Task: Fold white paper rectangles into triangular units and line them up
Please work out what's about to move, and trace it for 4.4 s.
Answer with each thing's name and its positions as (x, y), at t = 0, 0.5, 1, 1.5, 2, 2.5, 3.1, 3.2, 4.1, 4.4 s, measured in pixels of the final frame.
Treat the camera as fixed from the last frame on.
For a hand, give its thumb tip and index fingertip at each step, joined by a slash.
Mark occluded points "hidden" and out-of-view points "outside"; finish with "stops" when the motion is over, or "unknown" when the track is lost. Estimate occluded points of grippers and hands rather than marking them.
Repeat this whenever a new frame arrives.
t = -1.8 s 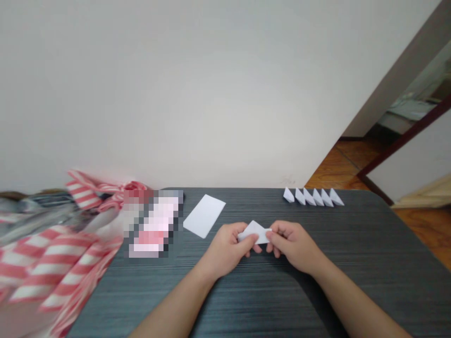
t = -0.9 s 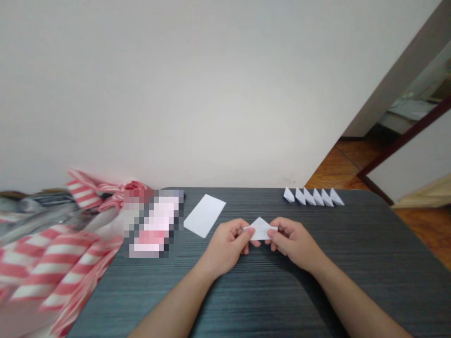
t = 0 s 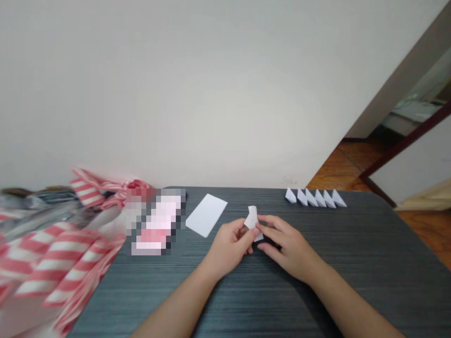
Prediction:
partly folded white paper: (252, 221) (259, 235) (260, 232) stops
left hand: (258, 230)/(258, 236) (261, 236)/(260, 251) (259, 230)/(261, 240) (259, 230)/(260, 244) (264, 239)/(265, 239) (260, 232)/(264, 241) (262, 233)/(264, 242) (262, 235)/(264, 241) (262, 236)/(263, 248) (261, 234)/(262, 247)
right hand: (262, 245)/(252, 230) (268, 234)/(263, 230) (269, 239)/(264, 229) (269, 240)/(265, 242) (270, 233)/(269, 237) (269, 234)/(266, 224) (269, 231)/(271, 243) (269, 231)/(270, 243) (267, 237)/(269, 247) (268, 236)/(270, 245)

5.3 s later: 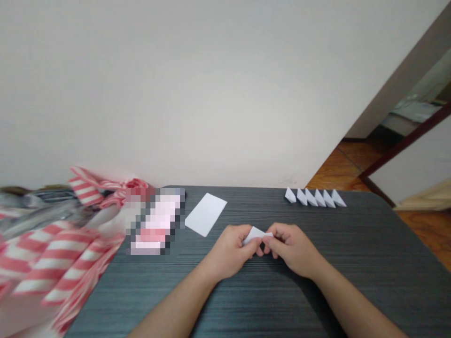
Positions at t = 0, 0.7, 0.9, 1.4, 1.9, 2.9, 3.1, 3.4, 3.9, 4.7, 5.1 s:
partly folded white paper: (256, 234) (263, 225) (263, 225) (265, 223) (259, 227) (259, 230) (257, 231) (257, 233) (260, 235) (259, 231) (256, 228)
left hand: (262, 239)/(262, 253) (258, 230)/(256, 242) (256, 228)/(254, 241) (254, 226)/(253, 238) (262, 235)/(261, 239) (260, 232)/(257, 234) (261, 232)/(260, 235) (261, 234)/(261, 236) (260, 237)/(261, 238) (258, 232)/(260, 237) (258, 230)/(259, 233)
right hand: (264, 240)/(265, 250) (270, 231)/(272, 241) (270, 231)/(273, 240) (270, 228)/(273, 238) (267, 233)/(270, 244) (269, 230)/(267, 238) (270, 229)/(267, 236) (269, 231)/(268, 241) (268, 232)/(271, 242) (273, 230)/(272, 233) (271, 237)/(262, 234)

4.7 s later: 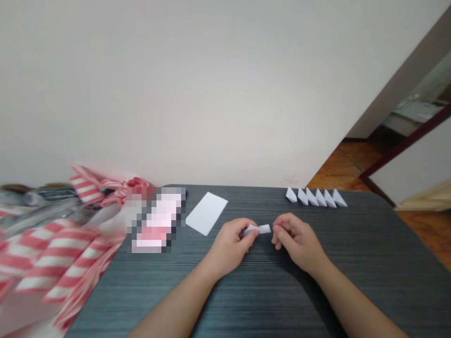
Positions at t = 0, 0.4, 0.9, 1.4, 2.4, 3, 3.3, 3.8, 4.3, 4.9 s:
left hand: (259, 231)/(260, 236) (259, 229)/(259, 231) (259, 230)/(261, 237) (260, 234)/(262, 240) (258, 231)/(261, 233) (260, 233)/(264, 235) (260, 232)/(264, 237) (259, 235)/(261, 223) (260, 234)/(264, 238) (260, 235)/(263, 239)
right hand: (274, 228)/(272, 232) (271, 236)/(262, 233) (268, 234)/(263, 235) (269, 231)/(264, 236) (268, 233)/(267, 235) (268, 231)/(264, 239) (267, 232)/(264, 237) (269, 231)/(266, 239) (269, 232)/(266, 224) (267, 232)/(267, 241)

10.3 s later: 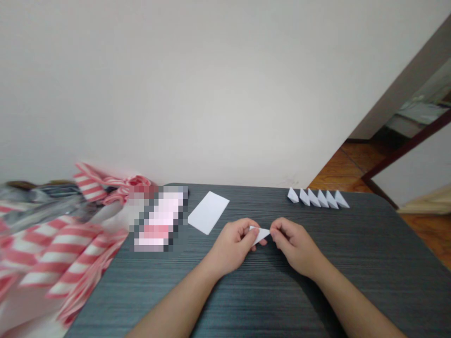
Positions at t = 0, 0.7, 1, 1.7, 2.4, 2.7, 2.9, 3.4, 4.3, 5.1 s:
partly folded white paper: (261, 234) (265, 245) (263, 254) (264, 228) (265, 229) (265, 227) (266, 227) (261, 232) (258, 225) (259, 226)
left hand: (261, 230)/(263, 237) (258, 228)/(265, 230) (264, 244)/(268, 244) (263, 239)/(263, 241) (263, 235)/(267, 226) (261, 230)/(266, 231) (262, 232)/(269, 231) (263, 238)/(270, 235) (259, 228)/(262, 231) (260, 229)/(264, 233)
right hand: (272, 231)/(273, 240) (272, 229)/(275, 242) (267, 233)/(272, 247) (279, 224)/(272, 226) (273, 231)/(271, 220) (273, 231)/(274, 223) (273, 231)/(272, 225) (273, 230)/(273, 235) (273, 233)/(267, 230) (272, 234)/(266, 231)

